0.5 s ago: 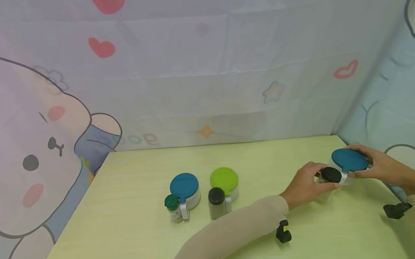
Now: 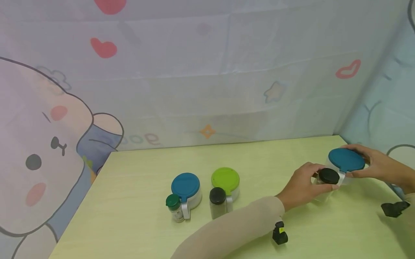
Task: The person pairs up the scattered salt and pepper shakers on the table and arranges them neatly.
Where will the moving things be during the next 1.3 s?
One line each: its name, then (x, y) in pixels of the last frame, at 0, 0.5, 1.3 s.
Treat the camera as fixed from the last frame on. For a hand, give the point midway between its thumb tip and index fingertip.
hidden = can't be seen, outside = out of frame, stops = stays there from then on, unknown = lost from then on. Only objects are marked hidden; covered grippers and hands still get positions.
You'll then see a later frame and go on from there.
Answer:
seasoning container with blue lid: (344, 165) (337, 163) (324, 161)
small glass shaker with black lid: (325, 185) (317, 185) (306, 184)
left hand: (324, 177) (317, 177) (306, 177)
right hand: (333, 158) (326, 156) (315, 153)

